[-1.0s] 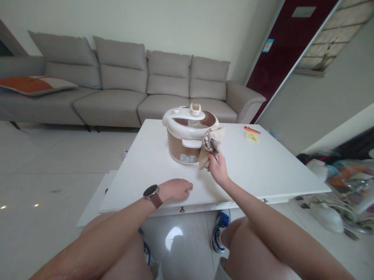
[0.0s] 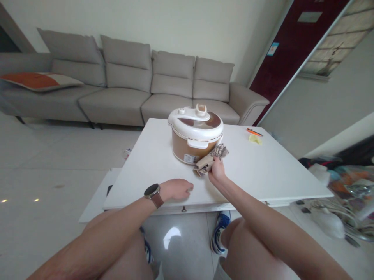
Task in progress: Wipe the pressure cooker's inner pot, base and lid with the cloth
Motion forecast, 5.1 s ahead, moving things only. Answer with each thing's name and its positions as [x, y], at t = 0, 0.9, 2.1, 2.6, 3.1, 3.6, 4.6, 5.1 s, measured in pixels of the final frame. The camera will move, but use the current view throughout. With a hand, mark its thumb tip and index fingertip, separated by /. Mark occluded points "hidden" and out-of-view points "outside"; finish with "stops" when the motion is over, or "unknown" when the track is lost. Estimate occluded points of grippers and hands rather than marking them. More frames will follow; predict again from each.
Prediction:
beige patterned cloth: [210, 159] [207, 160] [200, 163] [221, 134] [221, 129] [212, 117] [209, 121] [204, 137]
left hand: [188, 194]/[190, 194] [189, 193]/[190, 194] [193, 197]/[198, 198] [192, 197]/[197, 198] [191, 198]/[196, 198] [192, 200]/[197, 200] stops
right hand: [212, 156]/[213, 155] [213, 159]/[212, 156] [209, 158]/[208, 156] [217, 147]/[216, 140] [218, 138]/[216, 127] [215, 124]/[213, 120] [208, 139]/[200, 126] [209, 159]/[196, 148]

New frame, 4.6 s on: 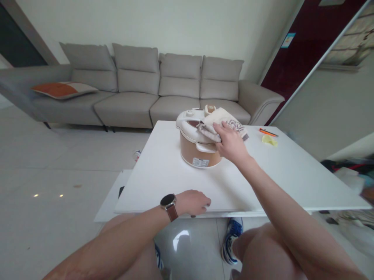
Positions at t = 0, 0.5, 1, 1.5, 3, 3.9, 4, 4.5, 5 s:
beige patterned cloth: [221, 124] [216, 141] [211, 146] [202, 149] [244, 153] [225, 120] [221, 120] [241, 108] [224, 111]
left hand: [205, 209]/[209, 208] [205, 209]/[209, 208] [207, 209]/[209, 209] [207, 213]/[211, 213] [193, 191]/[199, 191] [199, 196]/[203, 197] stops
right hand: [220, 143]/[211, 129] [221, 164]/[207, 152] [217, 172]/[201, 159] [201, 171]/[188, 164] [250, 155]/[248, 152] [230, 131]/[222, 123] [227, 131]/[217, 122] [244, 110]/[242, 108] [222, 114]/[219, 112]

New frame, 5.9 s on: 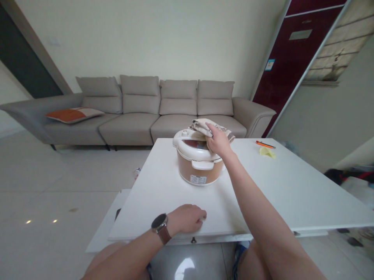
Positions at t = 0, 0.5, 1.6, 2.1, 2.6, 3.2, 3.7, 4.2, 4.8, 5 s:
beige patterned cloth: [209, 129] [206, 128] [203, 152] [213, 180] [208, 187] [145, 157] [189, 141] [177, 135] [184, 135] [185, 136]
left hand: [199, 222]/[205, 220] [199, 221]/[204, 219] [192, 200]/[197, 200] [180, 172]/[192, 176] [184, 175]/[201, 177] [135, 157]/[142, 148] [202, 155]/[202, 141] [176, 128]/[180, 132] [198, 139]/[198, 130] [195, 146]/[197, 134]
right hand: [210, 134]/[206, 124] [209, 133]/[202, 124] [213, 166]/[199, 158] unknown

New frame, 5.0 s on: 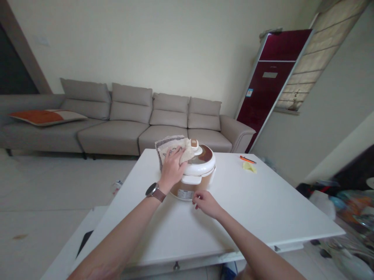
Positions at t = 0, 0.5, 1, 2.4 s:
beige patterned cloth: [175, 150] [184, 170] [190, 172] [167, 184]
left hand: [184, 160]/[186, 149] [195, 191]/[199, 176] [198, 197]/[205, 181] [163, 177]/[167, 177]
right hand: [195, 201]/[194, 204] [196, 208]/[195, 211] [199, 224]/[194, 226] [201, 224]/[194, 226]

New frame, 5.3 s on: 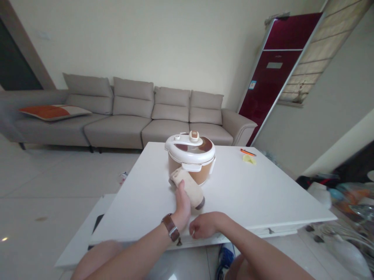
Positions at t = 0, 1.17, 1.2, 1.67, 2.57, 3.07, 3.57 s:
beige patterned cloth: [188, 187] [156, 171] [157, 171] [156, 170] [156, 172] [159, 171] [162, 170]
brown and white pressure cooker: [191, 160] [191, 160] [192, 160] [195, 161] [204, 163] [208, 166] [217, 167]
left hand: [182, 180]/[187, 178] [149, 163]/[155, 161] [149, 163]/[156, 161] [148, 162]/[154, 160] [147, 164]/[153, 161] [150, 163]/[156, 160] [156, 162]/[160, 160]
right hand: [196, 240]/[192, 241] [194, 165]/[191, 171] [193, 165]/[191, 171] [208, 168]/[208, 173] [222, 164]/[226, 174] [226, 171]/[229, 181] [241, 167]/[248, 176]

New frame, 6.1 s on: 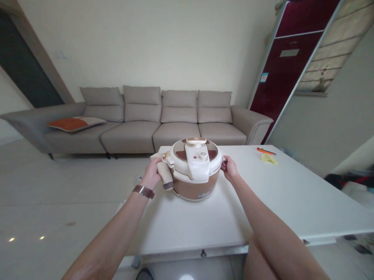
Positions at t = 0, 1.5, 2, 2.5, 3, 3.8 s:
beige patterned cloth: [163, 170] [178, 146] [175, 150] [179, 154] [177, 156] [171, 154]
left hand: [163, 159]/[161, 156] [190, 155]/[190, 149] [183, 159]/[182, 153] [188, 168]/[187, 157] [184, 171]/[184, 160] [177, 163]/[174, 156]
right hand: [222, 154]/[226, 161] [233, 190]/[235, 197] [233, 191]/[235, 198] [232, 191]/[235, 199] [232, 193]/[235, 200] [230, 177]/[227, 174]

